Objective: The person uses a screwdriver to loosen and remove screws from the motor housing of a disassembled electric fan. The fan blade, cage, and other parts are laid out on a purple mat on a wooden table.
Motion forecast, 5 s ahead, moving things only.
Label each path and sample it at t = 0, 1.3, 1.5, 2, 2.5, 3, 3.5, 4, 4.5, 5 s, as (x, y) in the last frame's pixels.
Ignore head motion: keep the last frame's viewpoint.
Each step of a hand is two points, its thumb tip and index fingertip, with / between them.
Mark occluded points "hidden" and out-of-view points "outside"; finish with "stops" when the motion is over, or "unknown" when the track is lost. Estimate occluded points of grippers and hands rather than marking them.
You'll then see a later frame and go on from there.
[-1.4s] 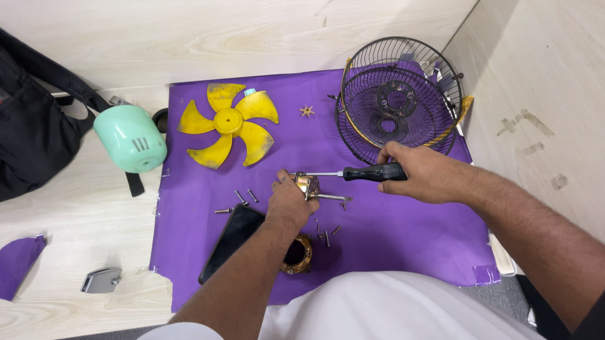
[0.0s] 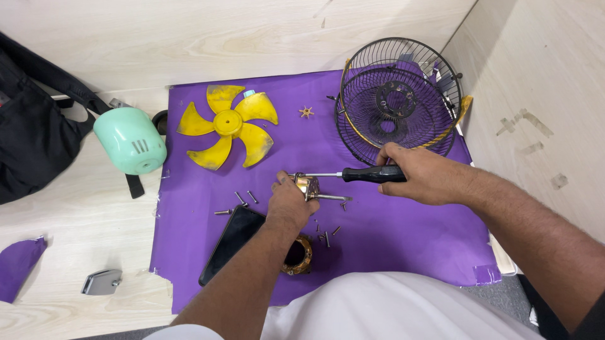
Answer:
black-handled screwdriver: (356, 175) (358, 170) (357, 171) (356, 169) (355, 168) (354, 168) (357, 167) (356, 164) stops
left hand: (316, 207)/(283, 179) (316, 204)/(287, 171) (317, 203)/(287, 172) (316, 203)/(287, 172) (316, 203)/(286, 172) (316, 203)/(285, 172) (316, 203)/(294, 159) (316, 199)/(301, 162) (316, 195)/(304, 163) (315, 197)/(298, 164)
right hand: (377, 191)/(381, 168) (372, 178)/(382, 165) (372, 186)/(382, 168) (377, 182)/(379, 160) (373, 181)/(378, 157) (375, 180)/(383, 161) (371, 178)/(382, 155) (371, 171)/(385, 161) (371, 168)/(384, 159) (368, 166)/(383, 158)

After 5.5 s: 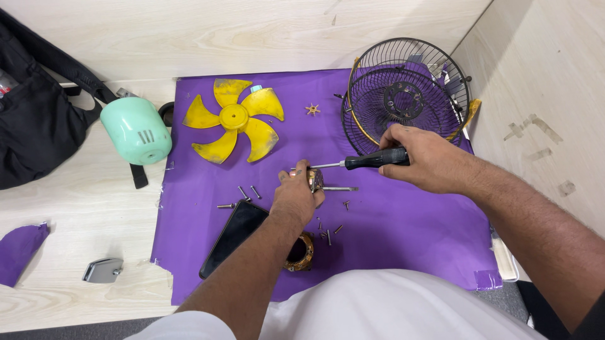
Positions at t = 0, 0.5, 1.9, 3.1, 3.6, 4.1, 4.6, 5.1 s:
right hand: (380, 171)/(384, 150) (381, 165)/(385, 143) (381, 144)/(397, 157) (380, 146)/(391, 131) (381, 134)/(399, 149) (377, 154)/(391, 147) (376, 155)/(385, 137) (380, 153)/(390, 134)

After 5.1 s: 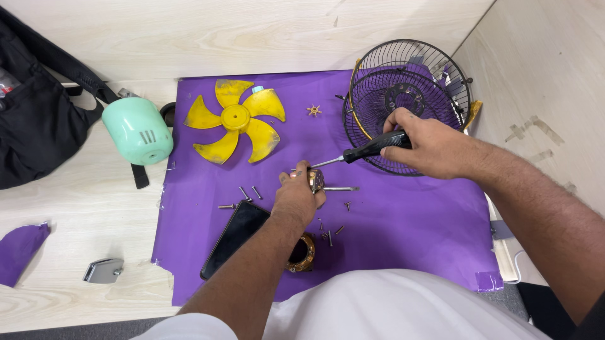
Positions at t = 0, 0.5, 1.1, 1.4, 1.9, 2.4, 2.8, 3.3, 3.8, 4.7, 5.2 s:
right hand: (382, 154)/(393, 136) (389, 156)/(386, 130) (381, 151)/(392, 137) (379, 143)/(391, 134) (380, 154)/(389, 142) (376, 150)/(393, 155) (378, 161)/(392, 143) (381, 150)/(398, 148) (383, 148)/(397, 143) (382, 149)/(394, 139) (382, 153)/(385, 130)

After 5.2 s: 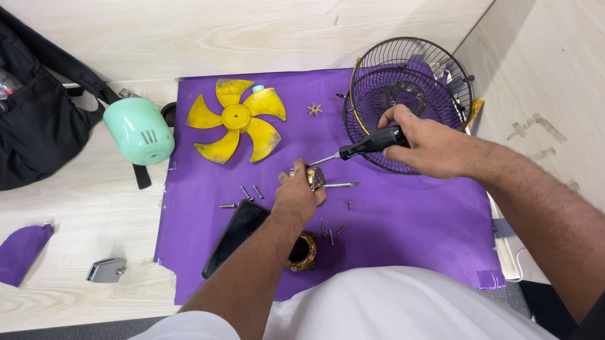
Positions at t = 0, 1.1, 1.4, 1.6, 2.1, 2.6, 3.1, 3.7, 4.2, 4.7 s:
right hand: (383, 152)/(386, 129) (400, 117)/(367, 111) (392, 114)/(368, 118) (388, 111)/(373, 121) (400, 111)/(370, 112) (400, 106)/(374, 113) (394, 112)/(377, 112) (396, 120)/(375, 116) (399, 115)/(372, 115) (401, 116)/(370, 111)

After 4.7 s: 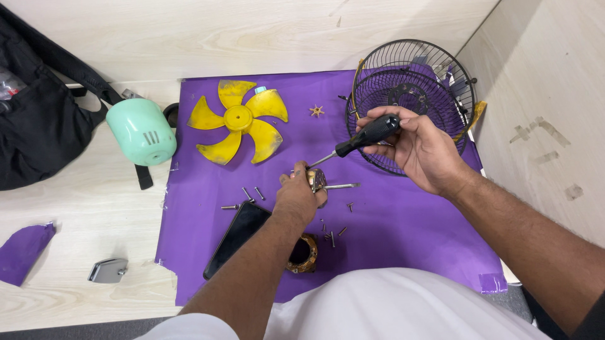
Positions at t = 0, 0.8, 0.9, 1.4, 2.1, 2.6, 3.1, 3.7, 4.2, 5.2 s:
black-handled screwdriver: (349, 144) (350, 147) (351, 147) (349, 146) (355, 138) (375, 113) (368, 122) (365, 123) (359, 135) (358, 147)
metal motor housing with shaft: (317, 182) (315, 181) (315, 181) (315, 182) (317, 183) (311, 153) (314, 151) (316, 153) (313, 165) (317, 189)
left hand: (322, 194)/(303, 165) (321, 195)/(303, 166) (321, 196)/(302, 166) (320, 195)/(302, 166) (323, 198)/(307, 165) (319, 157)/(294, 129) (322, 156)/(297, 128) (324, 158)/(299, 130) (322, 172)/(298, 142) (325, 196)/(304, 169)
right hand: (402, 117)/(371, 113) (399, 119)/(383, 121) (401, 116)/(376, 118) (398, 114)/(381, 119) (393, 120)/(378, 122) (411, 106)/(415, 93) (398, 119)/(401, 103) (394, 120)/(396, 105) (386, 139)/(385, 113) (379, 135)/(388, 126)

